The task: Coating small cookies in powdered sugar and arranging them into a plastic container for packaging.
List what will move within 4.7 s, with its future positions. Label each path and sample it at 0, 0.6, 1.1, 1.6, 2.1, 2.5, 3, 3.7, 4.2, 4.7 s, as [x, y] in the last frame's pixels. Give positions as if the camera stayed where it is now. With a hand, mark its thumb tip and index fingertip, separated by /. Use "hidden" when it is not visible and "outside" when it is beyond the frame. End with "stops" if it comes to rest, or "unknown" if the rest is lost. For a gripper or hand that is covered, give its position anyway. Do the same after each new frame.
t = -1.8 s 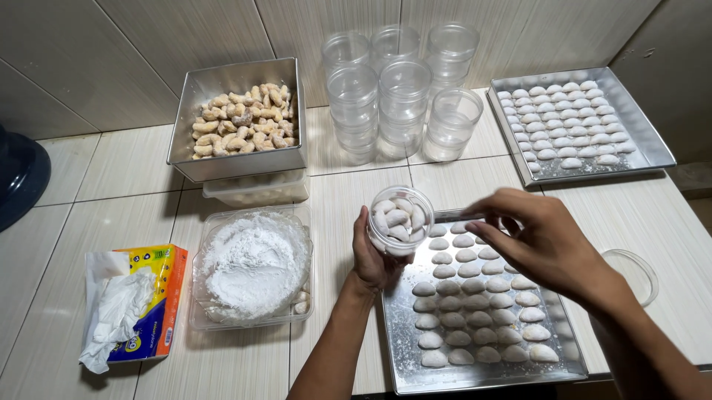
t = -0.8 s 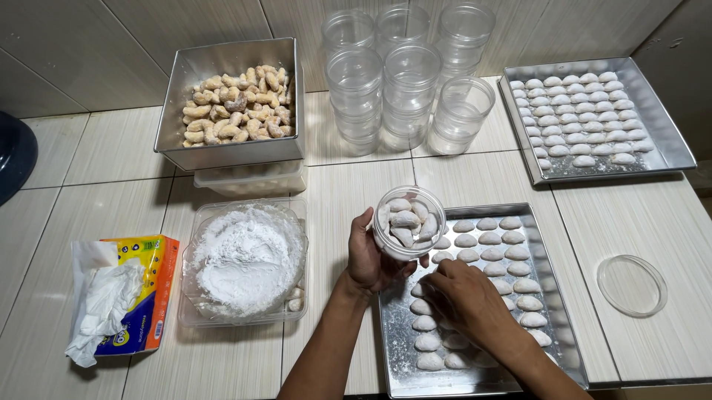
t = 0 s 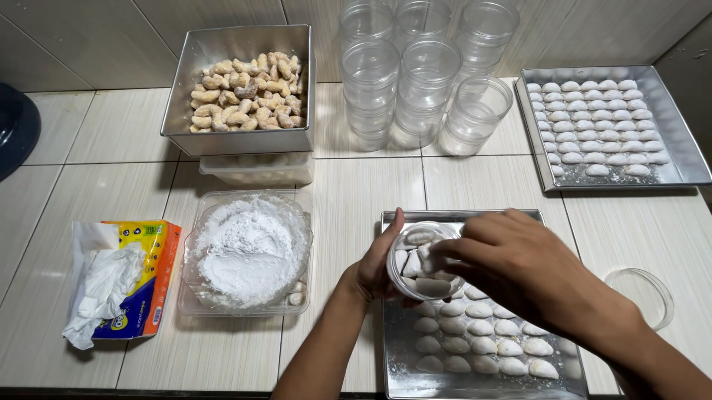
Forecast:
clear plastic jar filled with cookies: [426, 262] [423, 262] [426, 256] [409, 220] [412, 216] [404, 223] [425, 260] [419, 265] [405, 227] [410, 226]
sugar-coated crescent cookie: [426, 309] [426, 309] [426, 309] [426, 309] [426, 309] [420, 307] [456, 266] hidden hidden hidden
left hand: [398, 208]/[452, 253] [399, 220]/[443, 245] [402, 211]/[450, 251] [366, 197]/[428, 206] [363, 198]/[428, 219] [367, 196]/[431, 221] [397, 209]/[443, 270] [396, 211]/[440, 267] [375, 199]/[434, 221] [374, 200]/[434, 213]
right hand: [451, 266]/[439, 254] [421, 260]/[427, 257] [450, 257]/[441, 242] [448, 324]/[442, 304] [426, 316]/[430, 312] [427, 313]/[433, 311] [467, 276]/[456, 257] [413, 268]/[421, 268] [474, 296]/[465, 285] [428, 332]/[428, 325]

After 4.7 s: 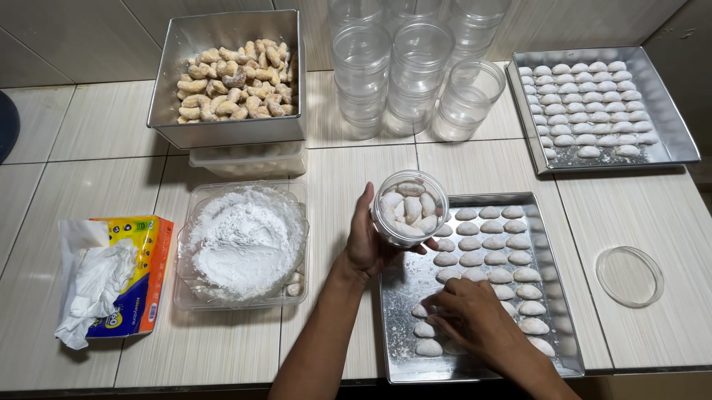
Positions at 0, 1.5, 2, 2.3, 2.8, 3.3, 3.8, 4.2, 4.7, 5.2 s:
clear plastic jar filled with cookies: [409, 210] [419, 242] [407, 218] [400, 208] [402, 206] [409, 198] [429, 216] [424, 217] [410, 205] [401, 197]
sugar-coated crescent cookie: [425, 329] [425, 329] [425, 329] [425, 329] [424, 327] [436, 311] [451, 208] [441, 205] hidden hidden
left hand: [372, 186]/[433, 196] [392, 194]/[446, 234] [374, 186]/[435, 210] [366, 186]/[431, 211] [368, 187]/[433, 203] [373, 199]/[423, 184] [392, 202]/[435, 185] [392, 206]/[427, 195] [376, 200]/[425, 190] [367, 196]/[411, 180]
right hand: [429, 316]/[429, 309] [424, 242]/[422, 235] [483, 251]/[477, 235] [474, 308]/[455, 290] [445, 329]/[429, 323] [450, 318]/[442, 302] [463, 223]/[459, 199] [441, 214]/[431, 192] [467, 264]/[462, 249] [452, 357]/[434, 341]

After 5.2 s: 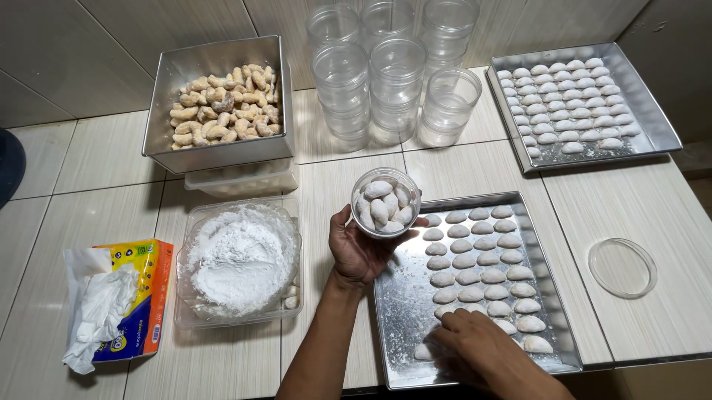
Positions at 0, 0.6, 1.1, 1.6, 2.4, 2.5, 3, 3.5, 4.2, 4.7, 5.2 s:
clear plastic jar filled with cookies: [385, 204] [393, 213] [415, 235] [413, 236] [383, 215] [381, 215] [382, 216] [390, 221] [408, 228] [416, 249] [420, 246]
clear round plastic lid: [622, 268] [622, 268] [622, 268] [622, 268] [622, 268] [622, 268] [622, 268] [623, 267] [586, 227] [421, 247] [425, 244]
sugar-coated crescent cookie: [425, 351] [430, 336] [426, 238] [421, 244] hidden hidden hidden hidden hidden hidden hidden
left hand: [351, 206]/[395, 188] [359, 203]/[415, 202] [381, 209]/[429, 228] [381, 209]/[432, 234] [354, 202]/[412, 192] [354, 202]/[412, 191] [356, 203]/[413, 191] [363, 205]/[417, 193] [374, 208]/[436, 220] [391, 216]/[446, 230] [395, 215]/[446, 226]
right hand: [449, 359]/[430, 344] [441, 345]/[437, 328] [439, 245]/[434, 233] [437, 249]/[424, 234] [488, 291]/[499, 293] [496, 291]/[500, 292] [496, 287]/[495, 269] [590, 256]/[650, 218] [539, 256]/[603, 176] [398, 301]/[391, 219] [400, 294]/[416, 203]

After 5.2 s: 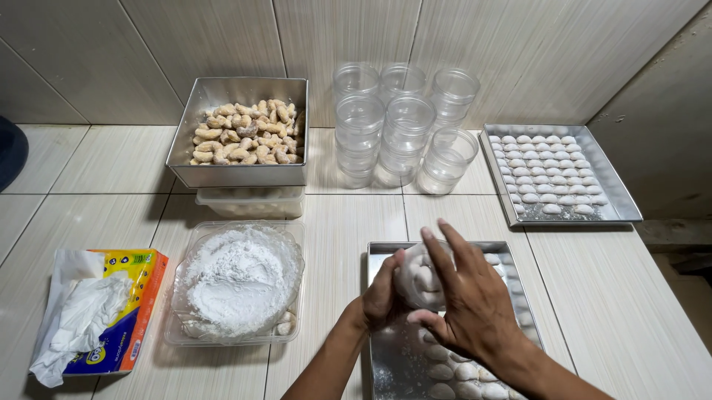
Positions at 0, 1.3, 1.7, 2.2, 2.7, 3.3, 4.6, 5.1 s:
clear plastic jar filled with cookies: [424, 278] [425, 271] [421, 282] [430, 258] [420, 256] [358, 212] [363, 200] [363, 200]
clear round plastic lid: [429, 276] [437, 273] [431, 281] [444, 256] [426, 252] [359, 204] [365, 193] [365, 193]
left hand: [404, 246]/[449, 261] [410, 264]/[451, 252] [416, 283]/[436, 255] [421, 277]/[435, 234] [434, 297]/[412, 230] [381, 220]/[336, 202] [485, 184]/[471, 134] [485, 175]/[472, 127]
right hand: [409, 318]/[430, 234] [404, 297]/[440, 229] [413, 331]/[396, 281] [414, 276]/[455, 199] [473, 287]/[482, 203] [577, 236]/[581, 209] [588, 239]/[595, 218] [582, 239]/[586, 219]

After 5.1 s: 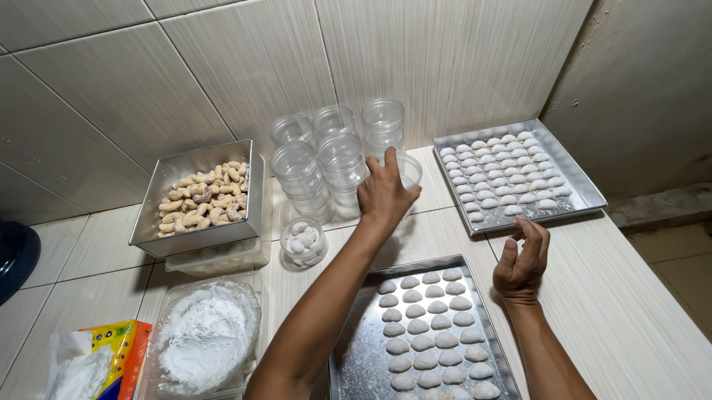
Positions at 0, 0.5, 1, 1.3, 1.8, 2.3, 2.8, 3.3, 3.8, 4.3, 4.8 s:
clear plastic jar: [398, 178] [361, 309] [403, 386] [408, 388] [410, 398] [412, 397] [357, 387] [351, 384] [325, 363] [330, 374] [351, 338]
clear round plastic lid: [400, 171] [361, 305] [406, 376] [412, 379] [417, 389] [436, 391] [562, 308] [545, 303] stops
sugar-coated crescent cookie: [387, 287] [387, 287] [387, 287] [387, 287] [387, 287] [387, 287] [387, 287] [387, 287] [387, 287] [384, 277] [360, 282]
left hand: [419, 193]/[393, 152] [376, 335]/[332, 264] outside/[355, 355] [376, 392]/[382, 367] outside/[411, 387] [398, 398]/[418, 385] outside/[352, 354] outside/[344, 344] [288, 389]/[326, 328] [276, 377]/[321, 324] [309, 324]/[360, 310]
right hand: [514, 240]/[517, 219] [508, 276]/[510, 238] [468, 351]/[435, 294] [457, 367]/[429, 314] [445, 385]/[447, 312] [472, 372]/[446, 329] [533, 303]/[584, 253] [524, 294]/[559, 249] [405, 278]/[402, 270] [401, 276]/[390, 273] [378, 287]/[368, 278]

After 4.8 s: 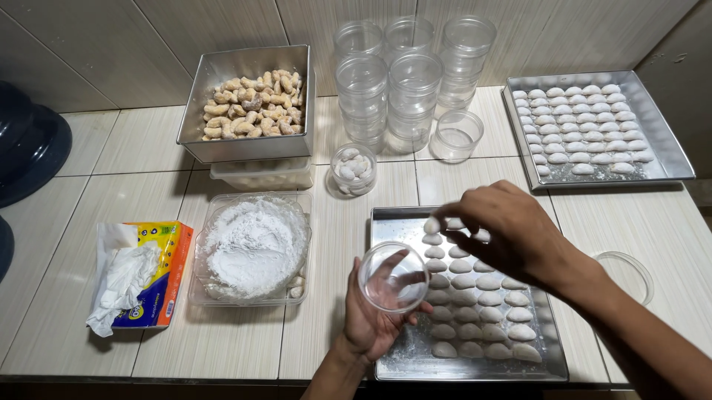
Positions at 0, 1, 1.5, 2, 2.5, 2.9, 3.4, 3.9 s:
clear plastic jar: [393, 279] [388, 296] [383, 298] [392, 287] [403, 282] [410, 296] [393, 296] [375, 288]
sugar-coated crescent cookie: [432, 226] [369, 305] [364, 307] [370, 296] [381, 292] [379, 298] [376, 307] [361, 301]
sugar-coated crescent cookie: [433, 239] [433, 239] [433, 239] [431, 235] [406, 266] [395, 273] [382, 281] [362, 277]
left hand: [359, 260]/[410, 253] [356, 273]/[415, 266] [348, 275]/[407, 268] [354, 265]/[411, 260] [361, 266]/[408, 260] [372, 276]/[425, 291] [355, 276]/[415, 261] [339, 273]/[398, 254]
right hand: [445, 233]/[436, 223] [432, 231]/[427, 221] [432, 237]/[433, 234] [438, 234]/[447, 228] [420, 271]/[417, 261] [412, 296]/[414, 286] [423, 266]/[414, 246] [436, 253]/[433, 249]

